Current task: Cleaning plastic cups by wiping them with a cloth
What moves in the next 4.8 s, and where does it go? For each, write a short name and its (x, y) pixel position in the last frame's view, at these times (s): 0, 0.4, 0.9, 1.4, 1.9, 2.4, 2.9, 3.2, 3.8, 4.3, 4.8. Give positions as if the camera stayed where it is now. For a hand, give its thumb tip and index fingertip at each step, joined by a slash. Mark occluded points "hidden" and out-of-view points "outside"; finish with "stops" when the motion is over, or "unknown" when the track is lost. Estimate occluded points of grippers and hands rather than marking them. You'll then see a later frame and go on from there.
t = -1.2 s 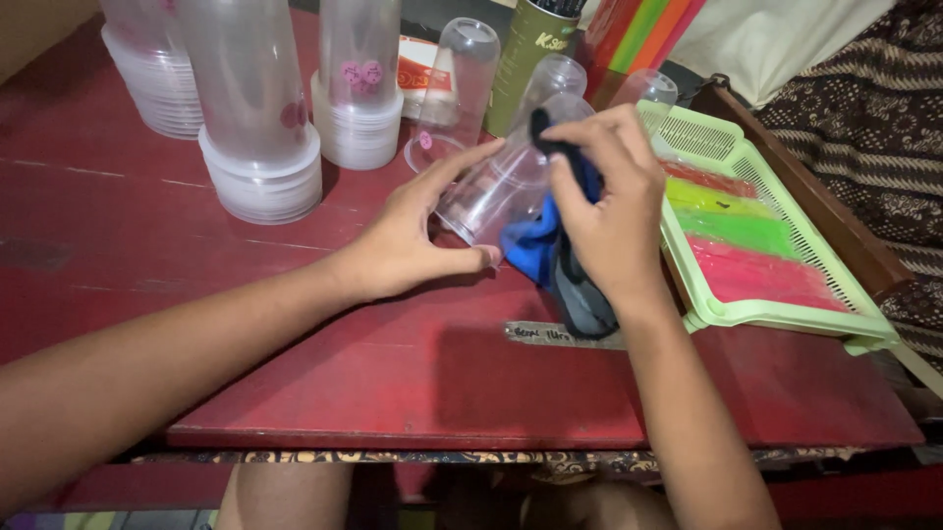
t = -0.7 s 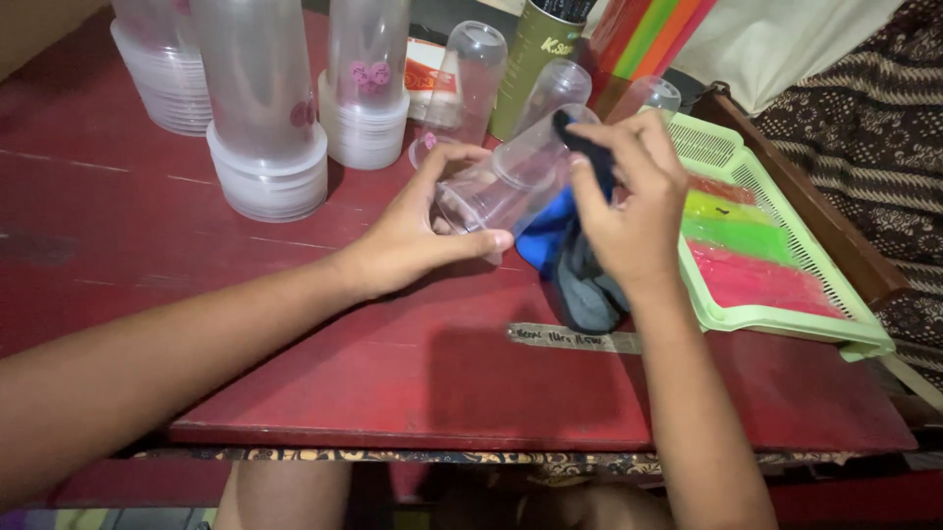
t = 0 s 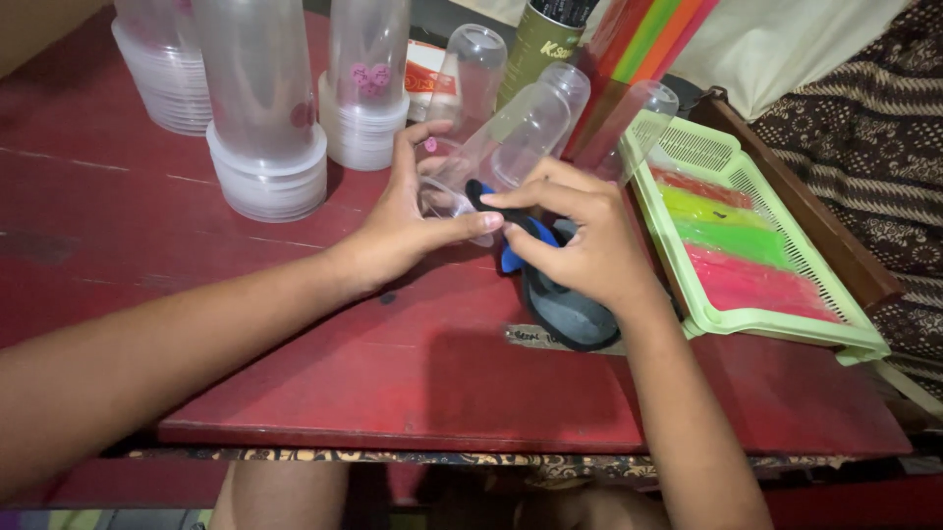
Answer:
clear plastic cup: (498, 153) (495, 153) (499, 172) (513, 195) (524, 198) (511, 188) (510, 173) (521, 196) (529, 166) (521, 148) (520, 163)
blue and grey cloth: (557, 283) (555, 288) (562, 284) (564, 263) (582, 251) (576, 260) (571, 285) (578, 249) (586, 242) (579, 243) (561, 242)
left hand: (494, 221)/(443, 128) (488, 196)/(453, 123) (496, 258)/(473, 127) (477, 271)/(505, 135) (478, 281)/(517, 152) (483, 266)/(496, 148) (482, 255)/(491, 146) (481, 271)/(515, 171) (494, 251)/(481, 145) (468, 221)/(462, 139) (423, 161)/(461, 236)
right hand: (499, 227)/(488, 202) (498, 230)/(494, 215) (496, 218)/(484, 204) (537, 187)/(525, 168) (598, 160)/(605, 137) (574, 179)/(588, 158) (503, 209)/(490, 189) (587, 157)/(573, 131) (638, 143)/(640, 132) (623, 149)/(627, 146) (584, 150)/(606, 109)

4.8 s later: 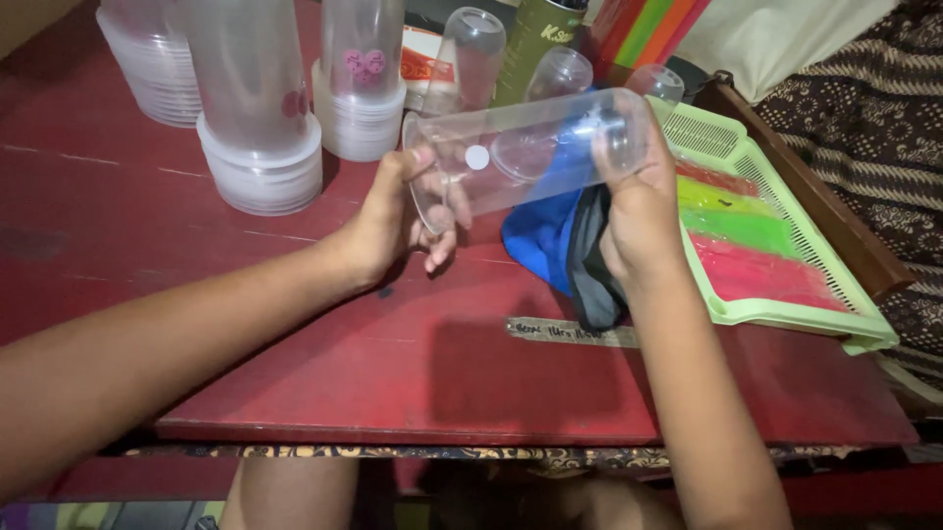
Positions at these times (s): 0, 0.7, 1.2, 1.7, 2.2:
blue and grey cloth: (567, 233) (572, 227) (582, 211) stops
left hand: (425, 151)/(465, 228) (423, 142)/(437, 159) (468, 182)/(448, 153) (490, 210)/(447, 144) (503, 247)/(464, 145)
right hand: (591, 138)/(613, 94) (624, 124)/(607, 105) (646, 125)/(635, 91) (639, 111)/(638, 84) (646, 114)/(634, 91)

